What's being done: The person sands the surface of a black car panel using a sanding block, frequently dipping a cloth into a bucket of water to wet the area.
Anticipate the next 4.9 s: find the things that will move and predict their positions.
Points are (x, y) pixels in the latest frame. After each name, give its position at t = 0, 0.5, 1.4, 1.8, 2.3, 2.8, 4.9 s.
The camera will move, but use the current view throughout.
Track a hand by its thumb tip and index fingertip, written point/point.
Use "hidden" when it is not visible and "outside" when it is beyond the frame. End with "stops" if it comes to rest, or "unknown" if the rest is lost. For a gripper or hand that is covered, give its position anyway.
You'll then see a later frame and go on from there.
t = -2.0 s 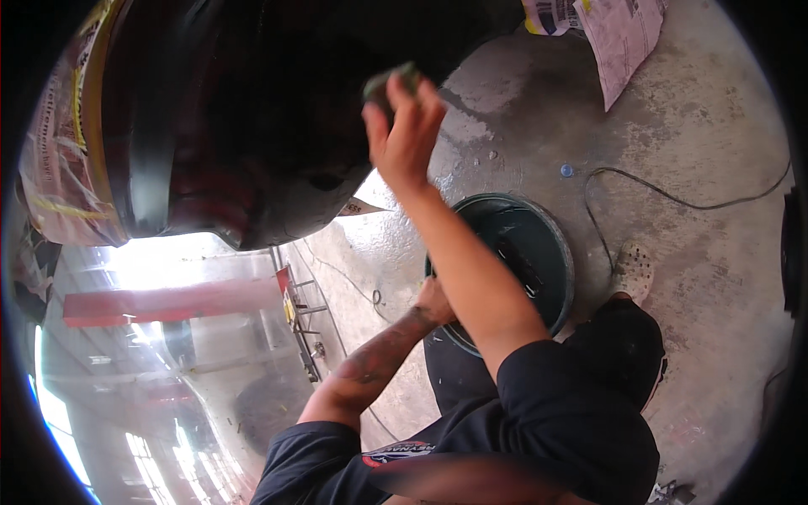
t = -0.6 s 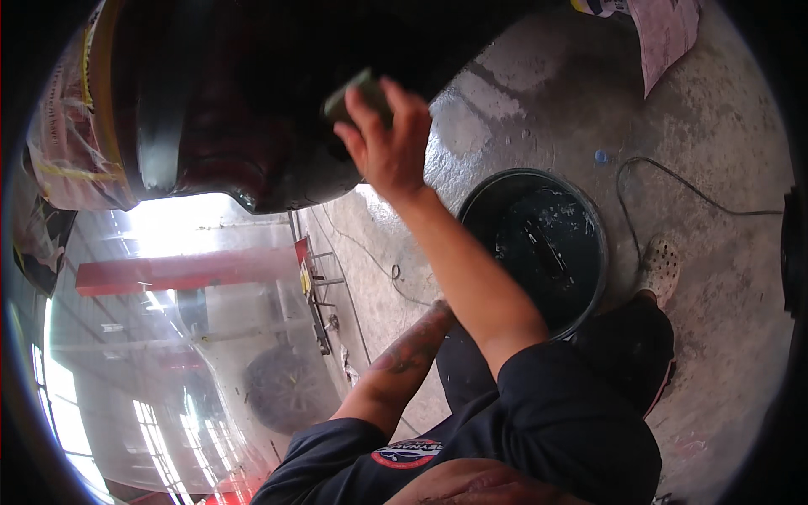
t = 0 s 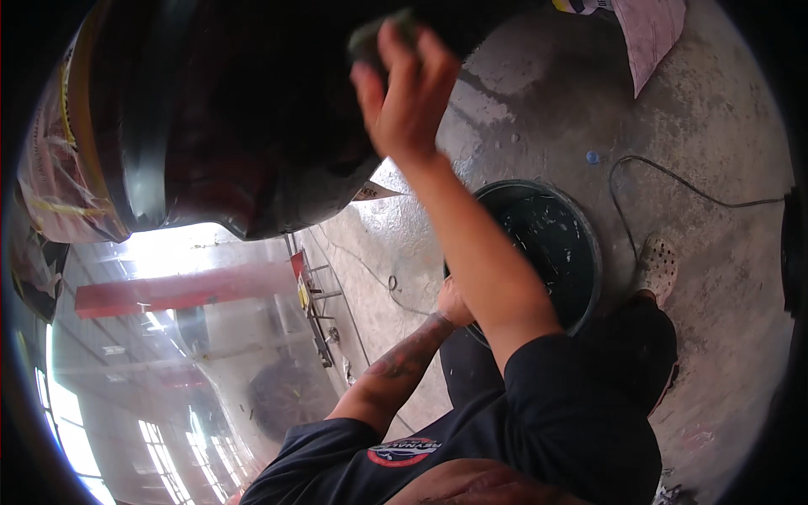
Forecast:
sanding block wrapped in sandpaper: (379, 43) (376, 81) (424, 88) (477, 18) outside outside (354, 148)
right hand: (341, 66)/(369, 23) (364, 92)/(399, 61) (402, 85)/(438, 64) (459, 0)/outside outside outside (346, 158)/(351, 131)

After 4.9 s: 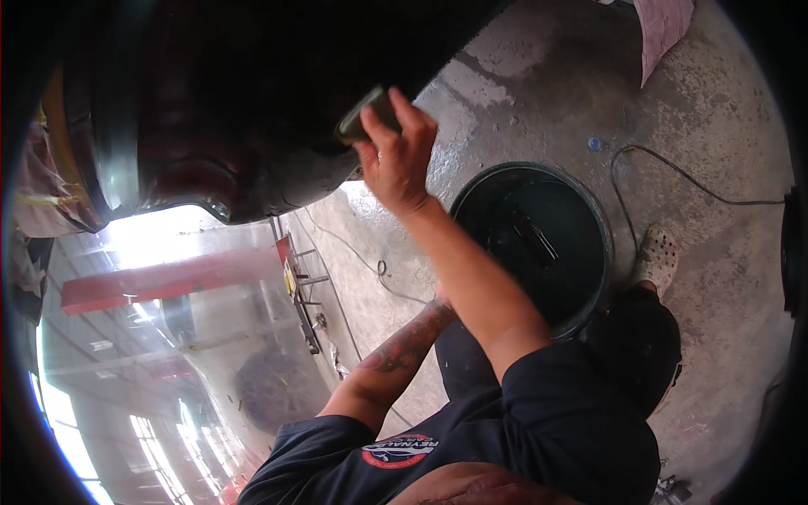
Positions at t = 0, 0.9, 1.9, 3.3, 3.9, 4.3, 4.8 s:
sanding block wrapped in sandpaper: (367, 117) (298, 74) (368, 63) (378, 105) (478, 34) (439, 2) outside
right hand: (357, 129)/(367, 98) (302, 96)/(302, 58) (345, 93)/(384, 52) (394, 106)/(426, 78) (451, 26)/(489, 12) outside outside

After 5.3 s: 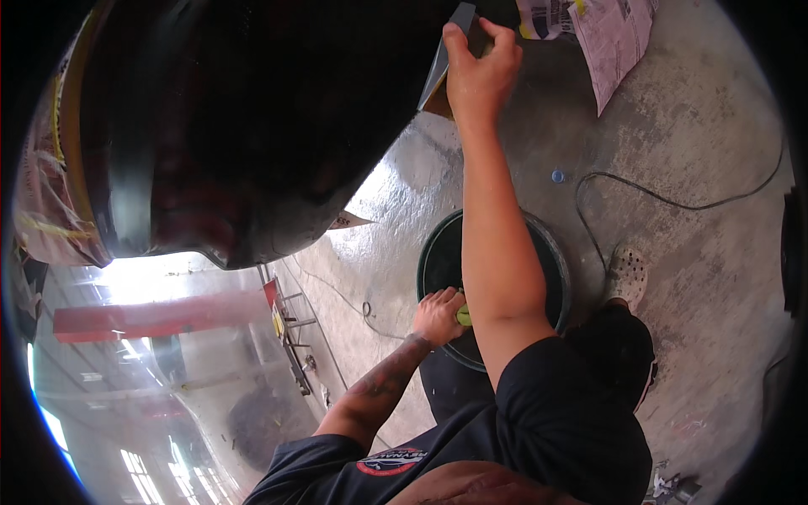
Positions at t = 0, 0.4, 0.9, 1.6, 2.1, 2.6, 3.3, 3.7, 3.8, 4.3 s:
sanding block wrapped in sandpaper: (457, 53) (463, 42) (402, 13) hidden hidden (397, 35) (284, 211) (292, 142) (317, 199) (334, 204)
yellow-green cloth: (463, 316) (466, 314) (469, 313) (475, 312) (471, 313) (476, 310) (483, 305) (486, 307) stops
right hand: (435, 20)/(475, 10) (430, 28)/(459, 5) (379, 25)/outside outside outside (368, 61)/(400, 18) (294, 211)/(279, 191) (316, 166)/(330, 132) (310, 210)/(309, 184) (325, 212)/(340, 180)

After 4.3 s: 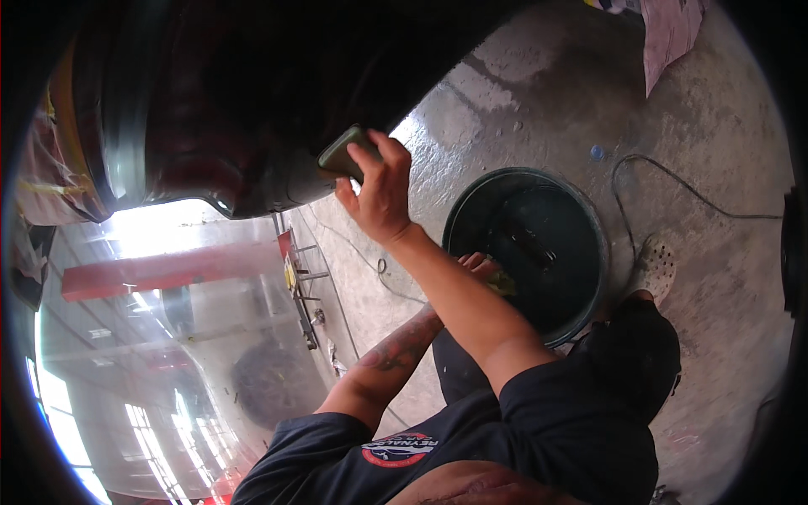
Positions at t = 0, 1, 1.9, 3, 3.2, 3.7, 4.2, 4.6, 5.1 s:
sanding block wrapped in sandpaper: (346, 154) (449, 67) (387, 110) (398, 112) (416, 95) (440, 52) (454, 30) (480, 18) (500, 55)
yellow-green cloth: (501, 283) hidden (497, 280) (495, 284) hidden hidden hidden hidden (465, 272)
left hand: (489, 287)/(489, 265) (479, 288)/(476, 262) (483, 288)/(487, 261) (480, 280)/(484, 265) (479, 279)/(475, 265) (481, 285)/(479, 268) (476, 284)/(475, 266) (480, 286)/(479, 266) (473, 270)/(478, 248)
right hand: (336, 163)/(353, 127) (402, 88)/(444, 61) (361, 134)/(397, 98) (372, 120)/(413, 94) (387, 107)/(428, 80) (405, 62)/(453, 39) (434, 24)/(479, 11) outside (501, 31)/(533, 22)

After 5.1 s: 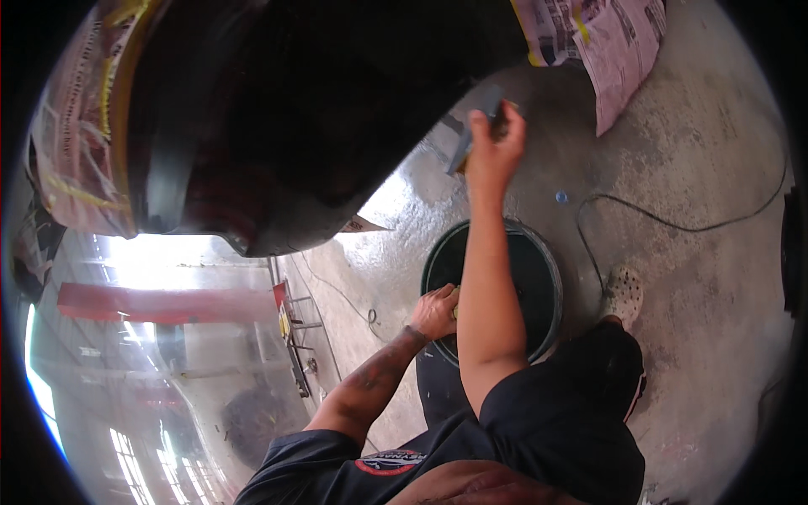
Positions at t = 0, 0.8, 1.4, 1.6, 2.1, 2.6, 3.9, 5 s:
sanding block wrapped in sandpaper: (481, 124) (367, 35) outside (350, 14) (362, 31) (419, 21) (443, 53) (455, 78)
yellow-green cloth: (454, 311) outside (436, 301) (451, 326) (455, 324) (458, 321) hidden hidden
left hand: (462, 309)/(466, 290) outside (430, 303)/(434, 282) (458, 329)/(458, 305) (466, 324)/(461, 302) (469, 321)/(462, 303) (466, 318)/(460, 302) (464, 316)/(459, 303)
right hand: (481, 104)/(509, 93) (358, 64)/(378, 23) outside (355, 31)/outside (366, 49)/(376, 3) (418, 35)/outside (426, 62)/(461, 30) (445, 53)/(485, 50)

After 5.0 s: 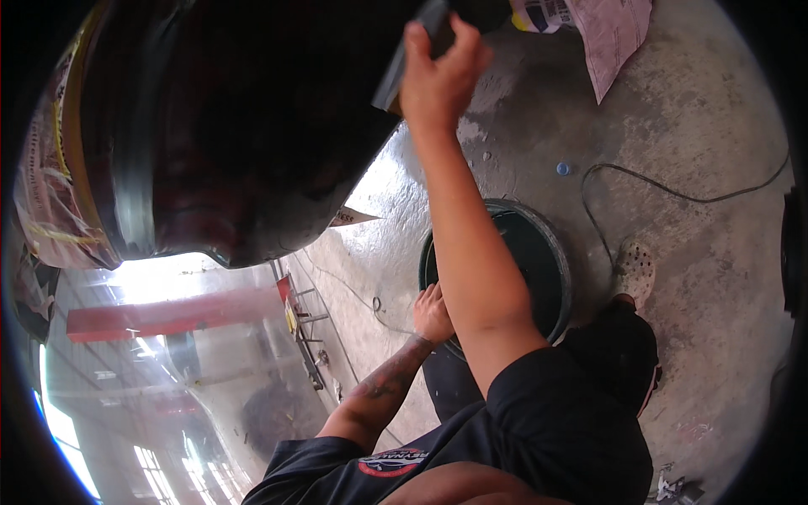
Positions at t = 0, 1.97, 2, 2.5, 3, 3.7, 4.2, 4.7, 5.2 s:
sanding block wrapped in sandpaper: (419, 50) (355, 163) (362, 144) (319, 201) (265, 242) hidden hidden (366, 100) (420, 88)
right hand: (404, 24)/(451, 15) (347, 166)/(374, 133) (356, 149)/(385, 117) (326, 208)/(319, 186) (296, 218)/(276, 216) (334, 61)/(352, 21) (361, 41)/(391, 7) (351, 110)/(371, 74) (392, 92)/(422, 63)

